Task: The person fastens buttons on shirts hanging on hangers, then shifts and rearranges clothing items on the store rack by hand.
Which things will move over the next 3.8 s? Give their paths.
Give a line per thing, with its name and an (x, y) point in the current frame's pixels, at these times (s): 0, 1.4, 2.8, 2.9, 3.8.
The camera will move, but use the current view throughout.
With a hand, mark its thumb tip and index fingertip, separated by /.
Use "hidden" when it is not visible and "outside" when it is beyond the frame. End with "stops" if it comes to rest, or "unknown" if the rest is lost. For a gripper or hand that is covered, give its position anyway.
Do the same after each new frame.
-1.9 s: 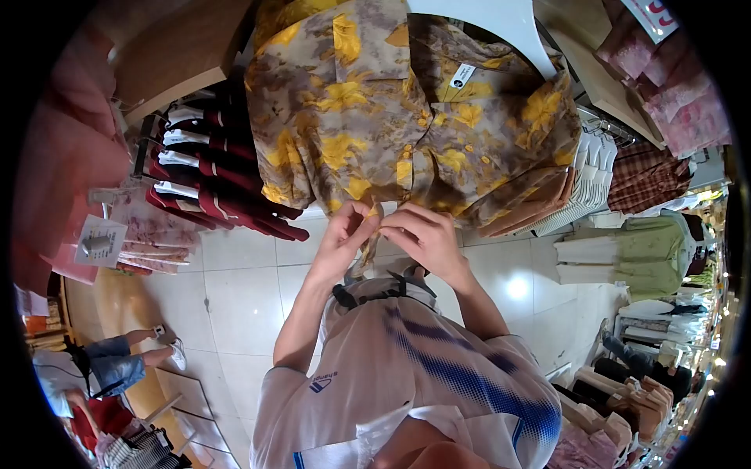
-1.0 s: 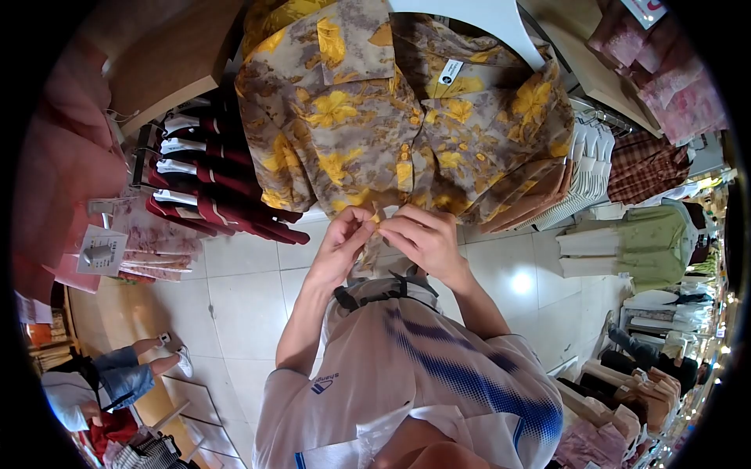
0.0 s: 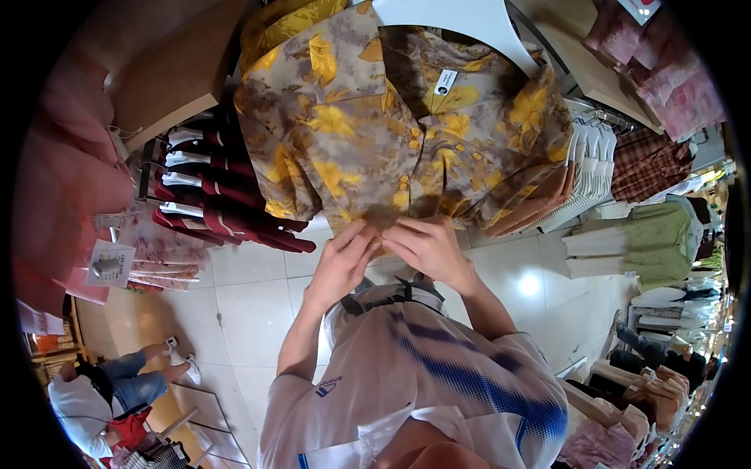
brown shirt with yellow flowers on a white hanger: (407, 138) (407, 141) (408, 140) (406, 140) (409, 122)
right hand: (390, 242)/(394, 237) (388, 235)/(387, 229) (404, 233)/(402, 225) (428, 222)/(428, 212) (562, 130)/(575, 105)

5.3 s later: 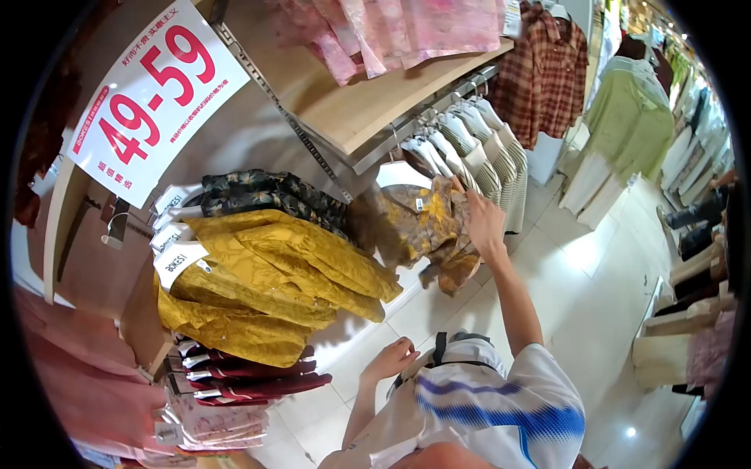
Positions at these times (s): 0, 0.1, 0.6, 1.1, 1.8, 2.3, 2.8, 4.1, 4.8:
brown shirt with yellow flowers on a white hanger: (420, 227) (420, 223) (446, 216) (433, 222) (432, 231) (393, 247) stops
mustard yellow shirt on a white hanger: (258, 307) (258, 307) (258, 307) (258, 307) (258, 307) (258, 307) (237, 299) stops
left hand: (419, 353)/(410, 352) (421, 349)/(412, 350) (436, 329)/(426, 331) (425, 342)/(417, 343) (416, 348)/(408, 350) (364, 361)/(359, 364) (236, 309)/(223, 315) (236, 326)/(233, 331) (239, 332)/(234, 336)
right hand: (468, 211)/(472, 199) (467, 204)/(470, 193) (476, 201)/(478, 192) (471, 207)/(475, 192) (461, 220)/(467, 200) (378, 306)/(370, 298) (272, 301)/(255, 286) (278, 284)/(262, 279) (285, 289)/(266, 283)

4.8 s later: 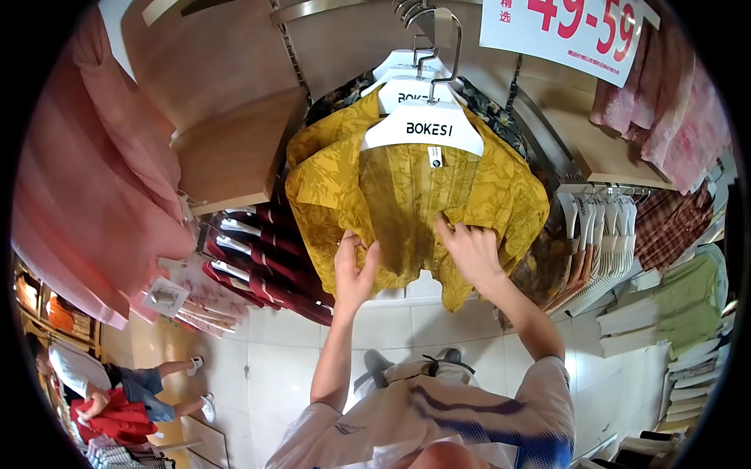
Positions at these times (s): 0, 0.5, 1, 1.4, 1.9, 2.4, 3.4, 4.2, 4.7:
left hand: (377, 246)/(365, 245) (377, 247)/(366, 250) (379, 248)/(368, 251) (371, 245)/(364, 243) (372, 243)/(364, 241) (376, 240)/(367, 240) (386, 234)/(379, 233) (394, 241)/(388, 232) (394, 243)/(381, 245)
right hand: (459, 238)/(447, 219) (462, 232)/(458, 225) (446, 246)/(427, 223) (461, 245)/(452, 233) (468, 246)/(450, 230) (458, 242)/(451, 233) (456, 227)/(441, 217) (418, 238)/(403, 223) (417, 245)/(410, 236)

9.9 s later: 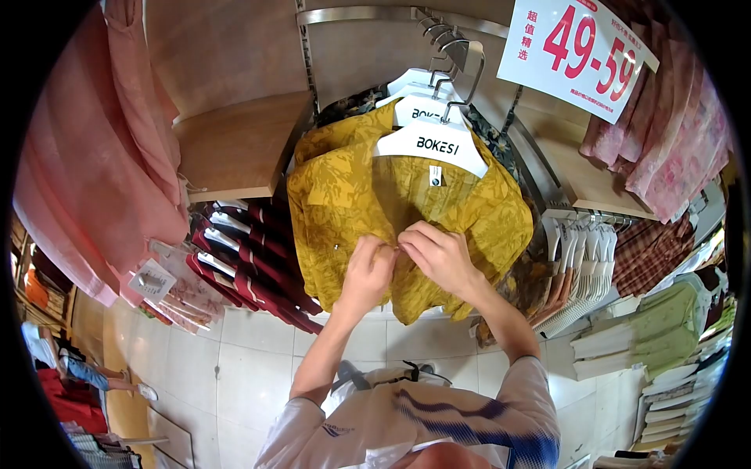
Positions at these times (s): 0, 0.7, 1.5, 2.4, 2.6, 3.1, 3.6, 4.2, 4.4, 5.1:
left hand: (394, 252)/(390, 247) (389, 254)/(387, 246) (381, 242)/(379, 234) (374, 241)/(369, 233) (374, 241)/(372, 235) (376, 245)/(377, 235) (376, 246)/(370, 236) (385, 256)/(379, 244) (383, 256)/(376, 245) (384, 264)/(372, 260)
right hand: (407, 244)/(407, 240) (406, 251)/(396, 240) (405, 238)/(397, 226) (395, 242)/(392, 233) (397, 244)/(394, 233) (400, 246)/(401, 239) (389, 252)/(385, 237) (399, 255)/(392, 239) (408, 271)/(395, 252) (401, 318)/(403, 306)

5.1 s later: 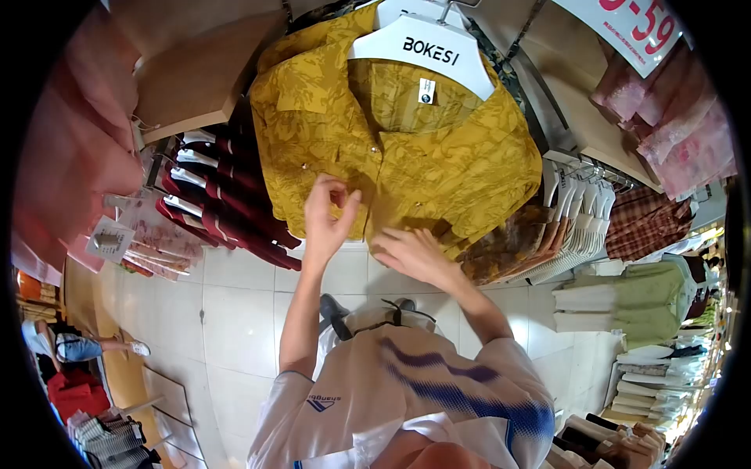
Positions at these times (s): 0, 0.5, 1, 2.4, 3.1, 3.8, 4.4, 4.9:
left hand: (359, 194)/(345, 189) (378, 175)/(361, 169) (347, 178)/(344, 176) (360, 192)/(357, 189) (359, 182)/(355, 180) (353, 188)/(353, 186) (357, 207)/(354, 204) (356, 214)/(351, 210)
right hand: (379, 256)/(382, 242) (379, 266)/(380, 258) (361, 213)/(359, 193) (387, 205)/(382, 189) (370, 189)/(370, 180) (365, 196)/(365, 189) (369, 216)/(368, 209) (364, 221)/(365, 214)

